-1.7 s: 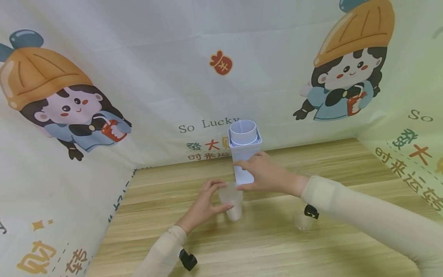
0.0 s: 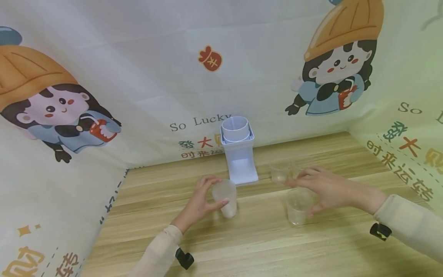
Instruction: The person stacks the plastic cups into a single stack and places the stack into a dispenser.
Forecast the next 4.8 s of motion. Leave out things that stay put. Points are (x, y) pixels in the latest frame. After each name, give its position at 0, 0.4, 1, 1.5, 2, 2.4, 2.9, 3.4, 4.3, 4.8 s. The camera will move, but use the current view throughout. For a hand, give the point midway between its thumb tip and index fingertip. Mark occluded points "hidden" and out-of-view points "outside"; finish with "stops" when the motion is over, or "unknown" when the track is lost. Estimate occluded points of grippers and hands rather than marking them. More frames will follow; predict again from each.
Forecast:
clear plastic cup: (299, 206) (297, 205) (276, 199) (262, 195) (255, 195) (250, 187) (244, 173) (234, 168) (223, 176) (222, 186)
right hand: (285, 195) (284, 192) (265, 187) (251, 183) (246, 181) (241, 176) (236, 164) (227, 159) (213, 167) (214, 176)

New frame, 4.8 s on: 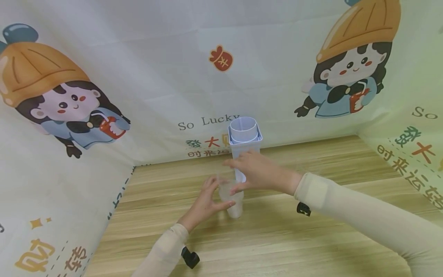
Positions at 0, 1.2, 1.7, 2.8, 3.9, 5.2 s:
clear plastic cup: (230, 186) (231, 194) (232, 196) hidden hidden hidden
clear plastic cup: (314, 199) (314, 199) (314, 199) (314, 199) (316, 190) (294, 193)
right hand: (222, 176) (223, 183) (222, 185) (253, 175) (302, 175) (279, 180)

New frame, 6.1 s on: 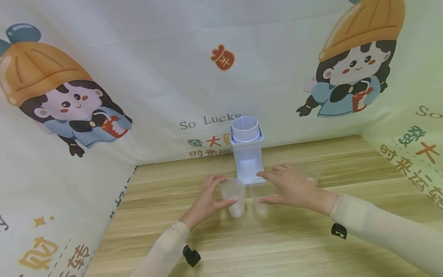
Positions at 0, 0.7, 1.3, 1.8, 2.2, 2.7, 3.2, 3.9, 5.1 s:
clear plastic cup: (263, 197) (258, 190) (254, 171) (244, 170) (232, 172) (232, 182) (233, 188) (233, 194) hidden
right hand: (251, 184) (248, 174) (246, 161) (236, 159) (224, 162) (222, 168) (222, 173) (223, 181) (244, 174)

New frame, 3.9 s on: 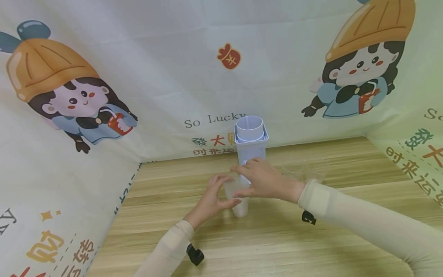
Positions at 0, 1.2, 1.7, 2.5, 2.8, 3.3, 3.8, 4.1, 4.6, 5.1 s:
clear plastic cup: (293, 176) (293, 176) (293, 176) (294, 173) (293, 172) (295, 174) (293, 179) (293, 181) (288, 185) (282, 187)
right hand: (227, 180) (248, 173) (270, 161) (281, 160) (281, 161) (281, 161) (279, 166) (279, 168) (276, 171) (272, 173)

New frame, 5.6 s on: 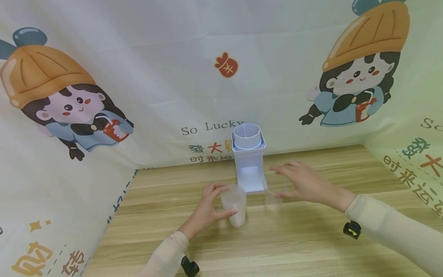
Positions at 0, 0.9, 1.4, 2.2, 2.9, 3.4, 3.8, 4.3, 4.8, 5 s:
clear plastic cup: (274, 194) (261, 180) (252, 175) (238, 173) (232, 185) (233, 195) (233, 200) stops
right hand: (264, 178) (253, 167) (244, 162) (231, 160) (223, 173) (224, 180) (225, 184) (225, 187) stops

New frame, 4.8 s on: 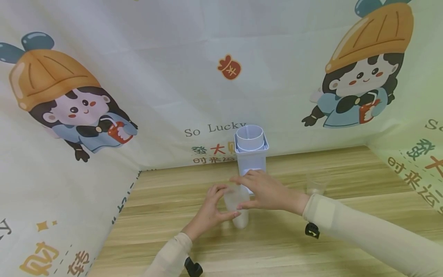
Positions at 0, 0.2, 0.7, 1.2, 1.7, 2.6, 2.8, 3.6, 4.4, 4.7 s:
clear plastic cup: (316, 183) (316, 183) (316, 183) (316, 183) (316, 183) (323, 185) (322, 185) (321, 186) (305, 194) (296, 199)
right hand: (228, 189) (231, 187) (250, 182) (267, 180) (287, 169) (300, 168) (300, 168) (298, 169) (282, 178) (274, 181)

